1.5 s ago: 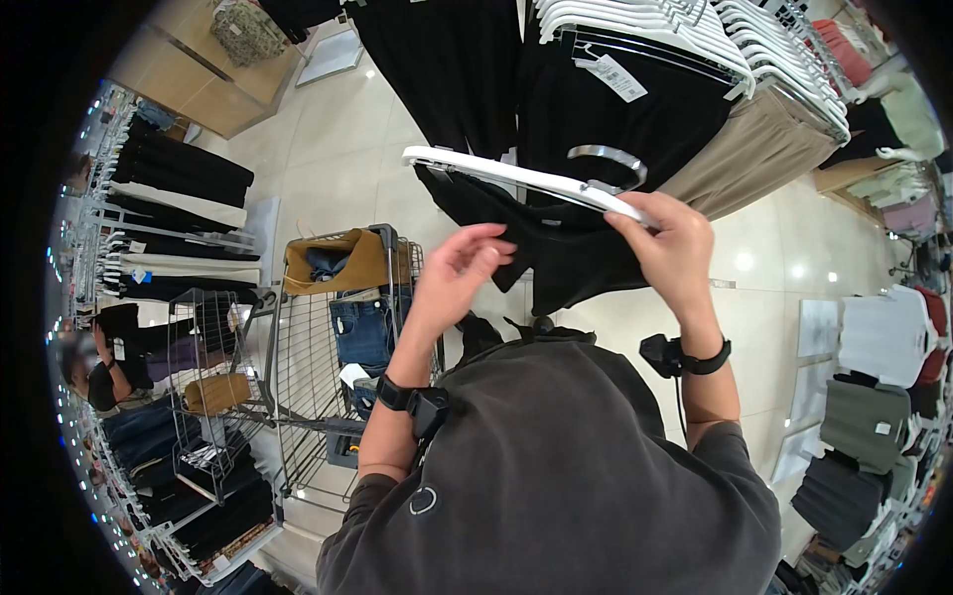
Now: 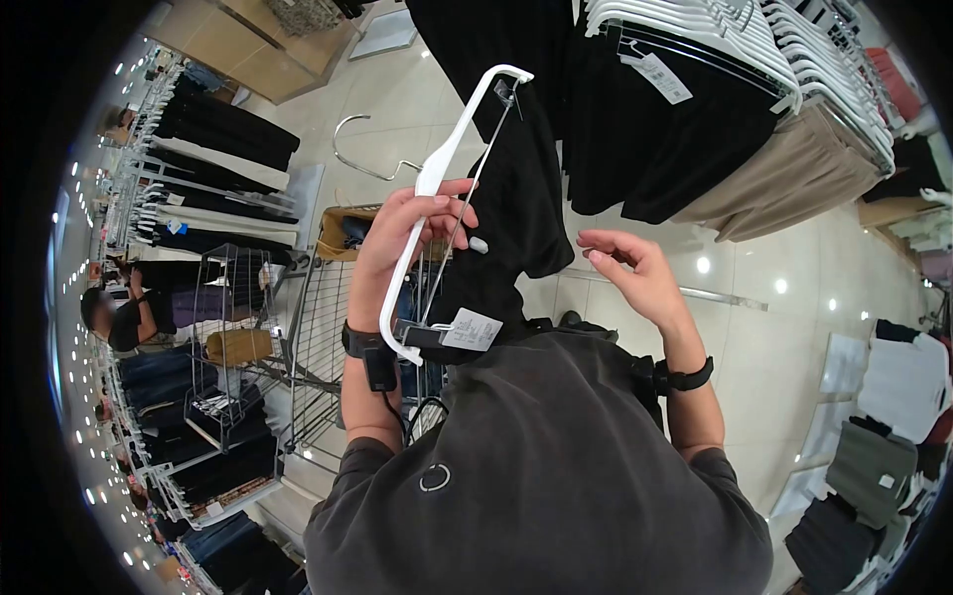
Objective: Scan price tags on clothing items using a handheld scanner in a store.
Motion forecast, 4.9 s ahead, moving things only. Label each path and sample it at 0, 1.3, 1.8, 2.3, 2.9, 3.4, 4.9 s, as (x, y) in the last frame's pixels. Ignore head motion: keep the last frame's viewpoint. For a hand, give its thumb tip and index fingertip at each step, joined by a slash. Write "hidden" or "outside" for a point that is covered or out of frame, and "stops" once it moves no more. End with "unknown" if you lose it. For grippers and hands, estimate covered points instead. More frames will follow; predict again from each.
black trousers on white hanger: (506, 223) (506, 358) (453, 345) (452, 339) (501, 369) (565, 386) (608, 330)
black handheld barcode scanner: (361, 417) (361, 417) (361, 417) (352, 415) (345, 445) (402, 415) (435, 453)
left hand: (439, 200)/(473, 187) (443, 357)/(466, 340) (348, 418)/(343, 416) (376, 410)/(346, 426) (356, 438)/(345, 439) (434, 442)/(374, 401) (476, 486)/(375, 426)
right hand: (594, 254)/(583, 235) (558, 323)/(576, 299) (518, 284)/(547, 276) (557, 336)/(589, 337) (628, 320)/(666, 327) (717, 304)/(751, 298) (911, 244)/(913, 212)

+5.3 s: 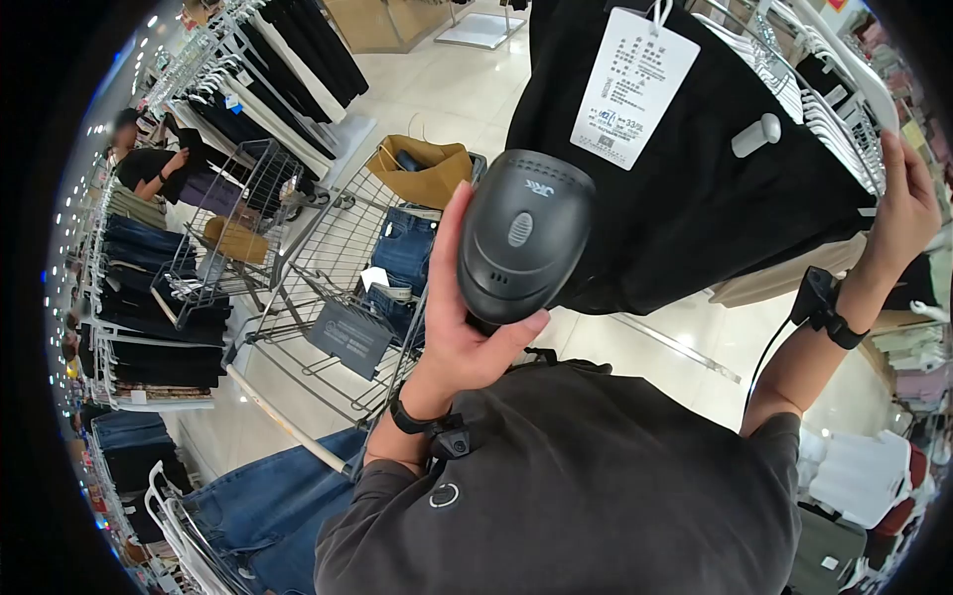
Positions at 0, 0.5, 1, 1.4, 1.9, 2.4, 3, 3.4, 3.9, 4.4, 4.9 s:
black trousers on white hanger: (692, 186) (694, 188) (676, 198) (685, 198) (680, 207) (679, 197) (674, 195) (674, 200) (644, 204) (576, 191) (585, 174)
black handheld barcode scanner: (521, 241) (473, 208) (462, 132) (467, 154) (517, 141) (543, 250) (549, 233) (547, 232) (380, 233) (312, 368) (341, 345)
left hand: (539, 312)/(454, 191) (534, 274)/(395, 184) (563, 186)/(380, 130) (500, 200)/(504, 143) (553, 191)/(459, 119) (552, 301)/(492, 209) (553, 283)/(503, 192) (549, 276)/(502, 192) (412, 261)/(339, 229) (327, 366)/(290, 370) (363, 349)/(327, 342)
right hand: (883, 131)/(885, 127) (889, 139)/(890, 135) (878, 156)/(885, 154) (874, 150)/(882, 150) (864, 151)/(879, 159) (859, 152)/(872, 157) (848, 145)/(862, 151) (843, 147)/(857, 155) (820, 141)/(836, 147) (730, 102)/(751, 108) (768, 127)/(784, 135)

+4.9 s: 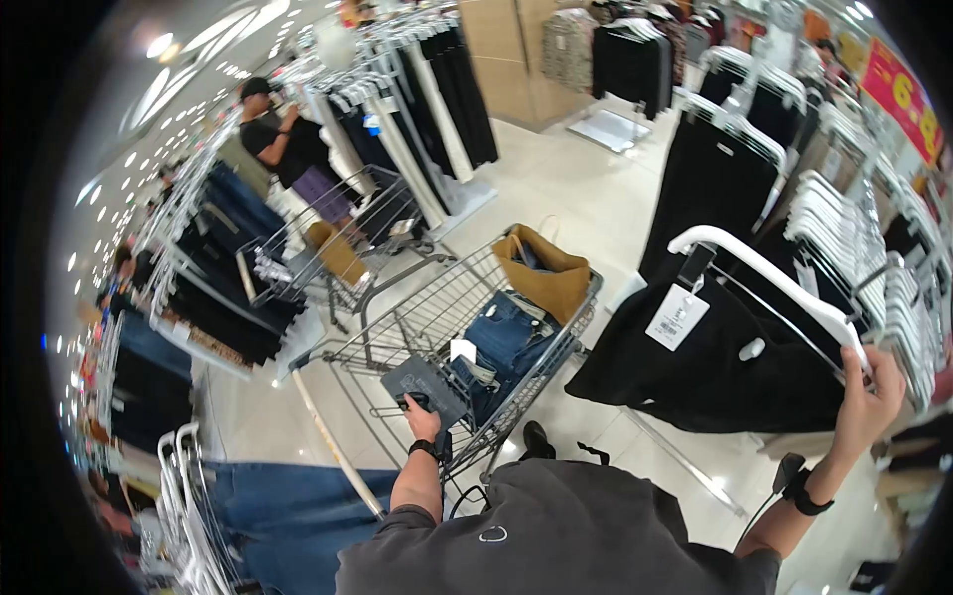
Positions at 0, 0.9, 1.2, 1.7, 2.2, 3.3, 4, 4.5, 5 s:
black trousers on white hanger: (707, 357) (795, 488) (760, 537) outside outside outside outside outside hidden
black handheld barcode scanner: (417, 403) hidden hidden hidden hidden hidden hidden hidden (442, 382)
left hand: (435, 414)/(403, 394) (672, 403)/(683, 363) (723, 492)/(726, 492) (626, 591)/(642, 591) (656, 559)/(668, 566) (655, 562)/(666, 567) (664, 542)/(675, 546) (667, 447)/(678, 444) (645, 334)/(650, 325)
right hand: (851, 349)/(860, 356) (810, 498)/(823, 504) (781, 558)/(792, 567) outside outside unknown

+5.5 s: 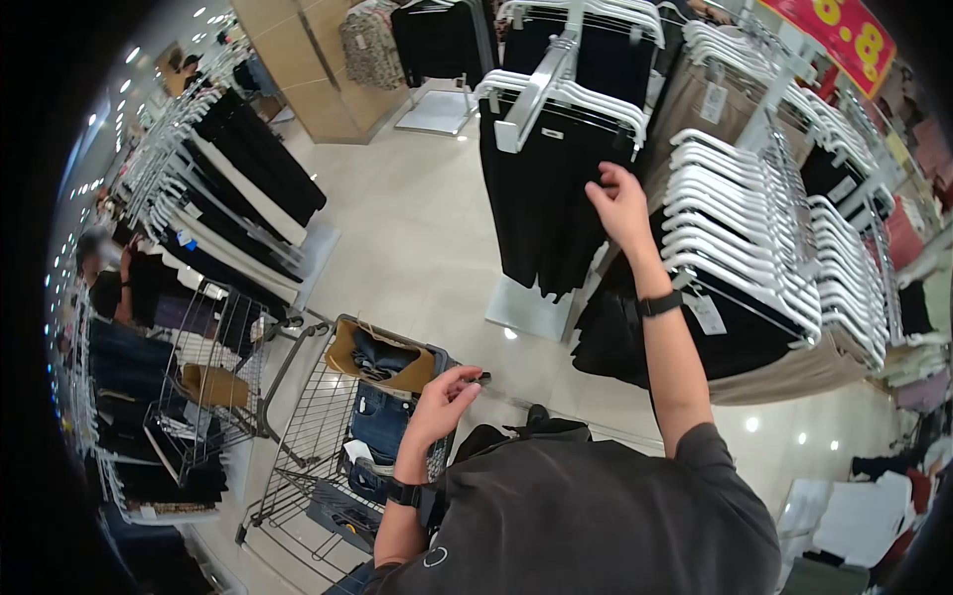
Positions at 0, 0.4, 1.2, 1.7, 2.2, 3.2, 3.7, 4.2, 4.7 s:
black trousers with waistband label on white hanger: (545, 196) (546, 197) (549, 245) (555, 372) (569, 414) (551, 378) (542, 364) (531, 339) (534, 336)
left hand: (477, 389)/(478, 373) (443, 375)/(442, 359) (419, 353)/(422, 334) (438, 336)/(436, 303) (525, 408)/(523, 402) (438, 355)/(448, 357) (414, 326)/(425, 327) (370, 299)/(382, 299) (372, 289)/(383, 293)
right hand: (590, 187)/(603, 168) (574, 119)/(591, 104) (572, 185)/(588, 188) (577, 348)/(593, 344) (731, 419)/(778, 401) (682, 428)/(674, 420) (664, 415)/(656, 402) (643, 416)/(633, 412) (638, 424)/(630, 417)

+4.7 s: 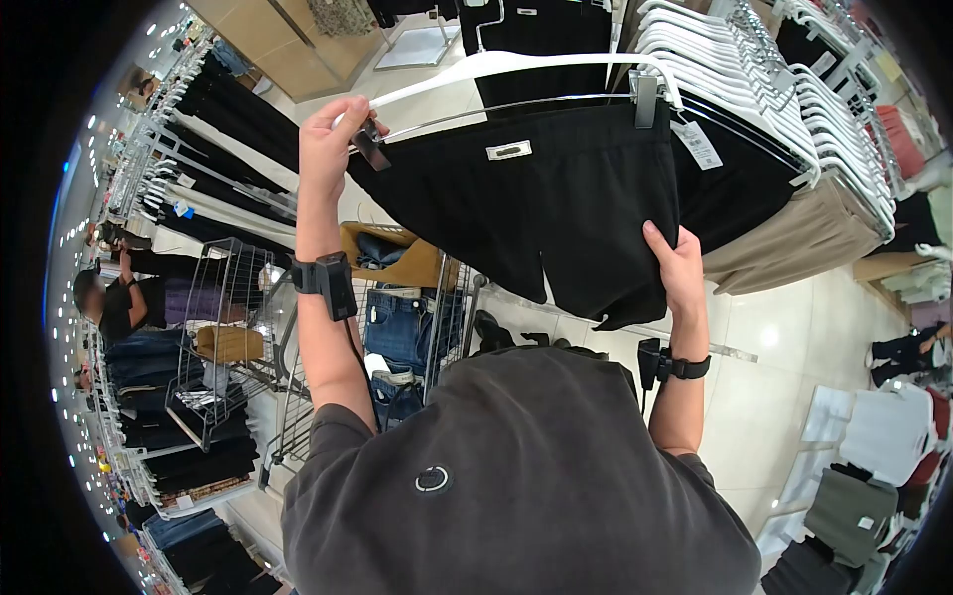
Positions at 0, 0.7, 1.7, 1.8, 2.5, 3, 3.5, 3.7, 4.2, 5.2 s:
black trousers with waistband label on white hanger: (533, 201) (517, 192) (513, 180) (513, 179) (525, 164) (522, 163) (524, 162) (514, 152) (518, 152) (496, 130)
left hand: (363, 100)/(373, 111) (331, 104)/(344, 112) (326, 97)/(338, 102) (327, 97)/(339, 103) (337, 81)/(349, 90) (334, 85)/(346, 91) (334, 80)/(347, 87) (322, 80)/(335, 87) (315, 84)/(328, 89) (276, 20)/(292, 27)
right hand: (645, 223)/(636, 224) (643, 225)/(634, 222) (651, 218)/(636, 215) (650, 218)/(636, 214) (659, 213)/(646, 213) (657, 211)/(643, 225) (648, 220)/(639, 225) (639, 233)/(631, 232) (648, 226)/(636, 236) (572, 290)/(555, 286)

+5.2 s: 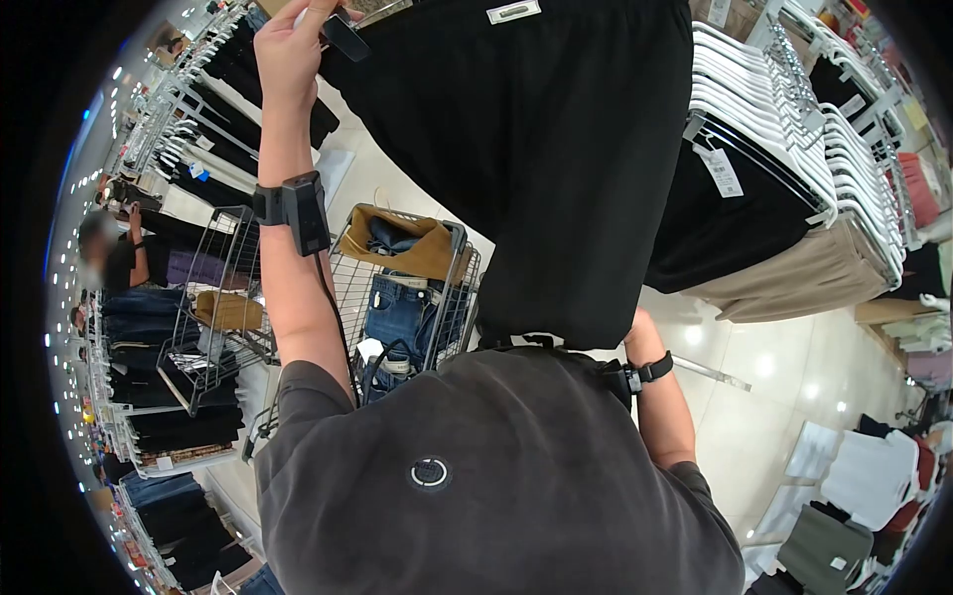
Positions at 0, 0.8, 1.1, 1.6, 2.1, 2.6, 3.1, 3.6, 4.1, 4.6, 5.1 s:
black trousers with waistband label on white hanger: (529, 134) (494, 125) (495, 119) (493, 118) (500, 119) (517, 145) (511, 151) (505, 160) (485, 131) (496, 113) (479, 101)
left hand: outside/(335, 1) outside outside outside outside outside outside outside outside outside outside
right hand: (581, 301)/(565, 294) (588, 336)/(573, 329) (585, 349)/(570, 332) (580, 358)/(566, 342) (584, 340)/(573, 321) (615, 266)/(580, 259) (620, 216)/(582, 190) (614, 214)/(545, 192) (506, 321)/(494, 293) (552, 338)/(535, 329) (554, 354)/(538, 334)

